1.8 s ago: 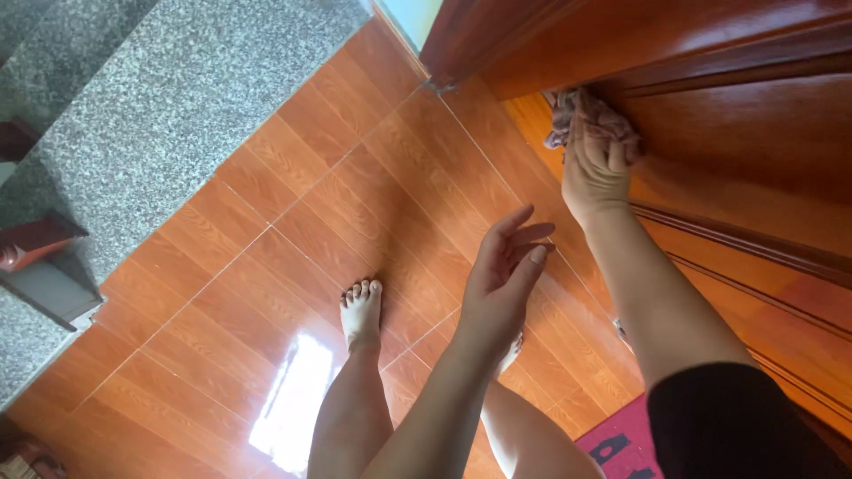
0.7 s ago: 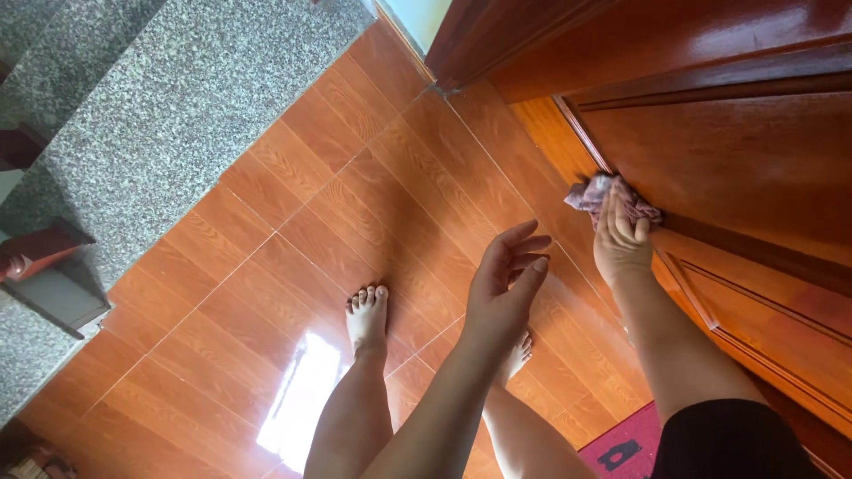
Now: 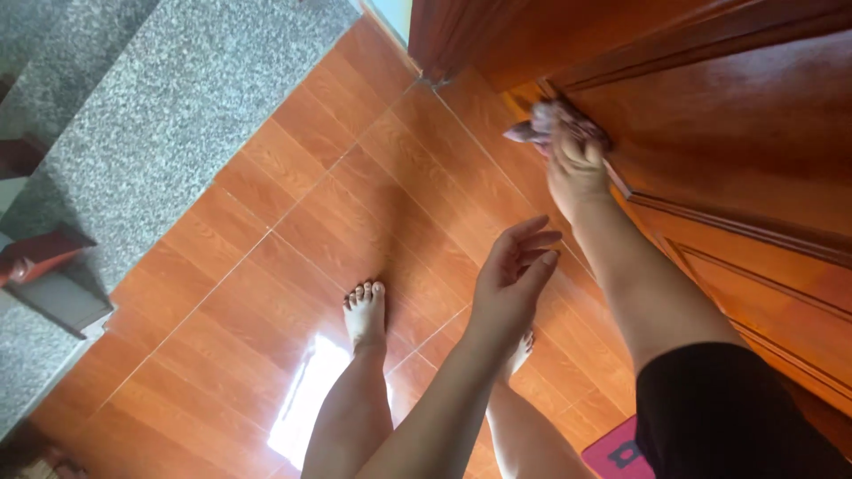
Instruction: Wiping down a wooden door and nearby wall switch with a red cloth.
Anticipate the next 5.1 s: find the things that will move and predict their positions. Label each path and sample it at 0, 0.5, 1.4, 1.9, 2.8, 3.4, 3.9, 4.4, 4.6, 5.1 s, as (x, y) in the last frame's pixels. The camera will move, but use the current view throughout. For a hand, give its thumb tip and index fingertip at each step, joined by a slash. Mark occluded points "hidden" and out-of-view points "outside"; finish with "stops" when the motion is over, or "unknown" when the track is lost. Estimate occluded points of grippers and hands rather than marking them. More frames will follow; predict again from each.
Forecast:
red cloth: (556, 128) (633, 198) (603, 77) (603, 179) (583, 174) (637, 292) outside outside outside hidden
left hand: (553, 257)/(546, 221) (542, 256)/(538, 222) (563, 277)/(558, 237) (560, 275)/(556, 238) (573, 280)/(569, 246) (532, 346)/(528, 309) outside/(779, 386) outside unknown
right hand: (559, 160)/(563, 130) (629, 218)/(632, 198) (598, 126)/(613, 92) (599, 193)/(607, 170) (584, 199)/(585, 168) (630, 288)/(624, 277) outside outside outside unknown

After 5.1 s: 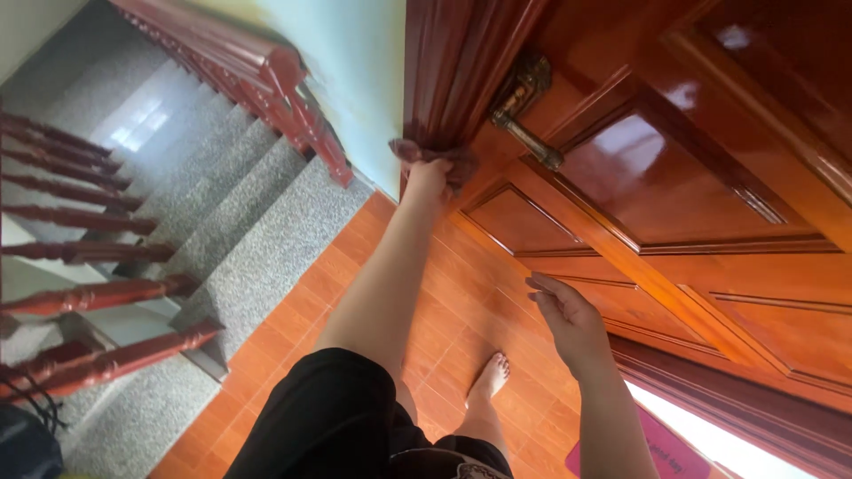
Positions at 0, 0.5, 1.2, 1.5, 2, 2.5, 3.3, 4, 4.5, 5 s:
red cloth: (435, 160) (441, 103) outside outside outside outside (446, 34) outside outside outside
left hand: (449, 160)/(441, 143) (433, 91)/(430, 76) outside outside outside unknown
right hand: (541, 297)/(535, 276) (544, 281)/(536, 265) (582, 208)/(568, 190) (588, 195)/(573, 174) (583, 174)/(569, 148) (610, 148)/(604, 116) outside (753, 60)/outside (752, 42)/outside (742, 35)/outside

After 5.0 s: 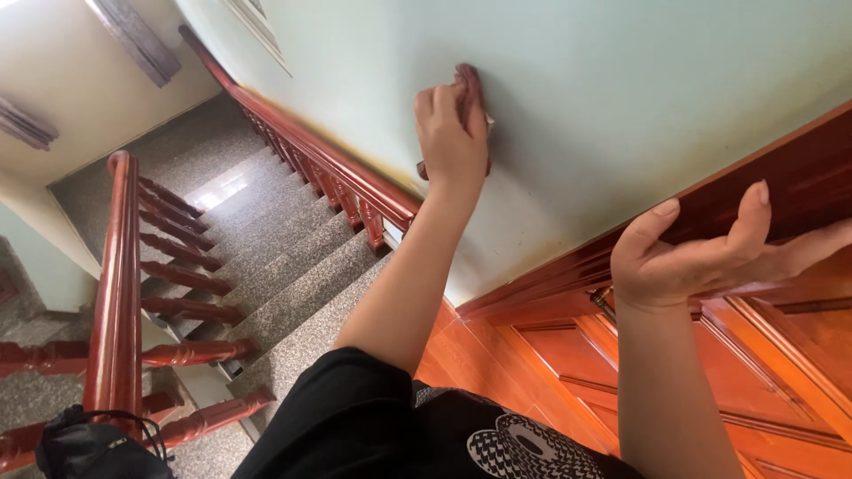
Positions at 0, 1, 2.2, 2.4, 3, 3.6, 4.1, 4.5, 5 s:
red cloth: (467, 113) (460, 139) (500, 205) (507, 181) (559, 202) (505, 210) (424, 135) (433, 140) (459, 153)
left hand: (472, 102)/(463, 92) (458, 120)/(452, 95) (502, 193)/(498, 183) (503, 170)/(497, 160) (569, 221)/(577, 208) (496, 200)/(495, 189) (418, 124)/(411, 117) (439, 148)/(435, 140) (475, 171)/(481, 160)
right hand: (682, 212)/(768, 190) (700, 215)/(779, 196) (705, 221)/(795, 210) (688, 224)/(764, 211) (677, 210)/(746, 183) (659, 220)/(726, 196) (654, 241)/(725, 228) unknown

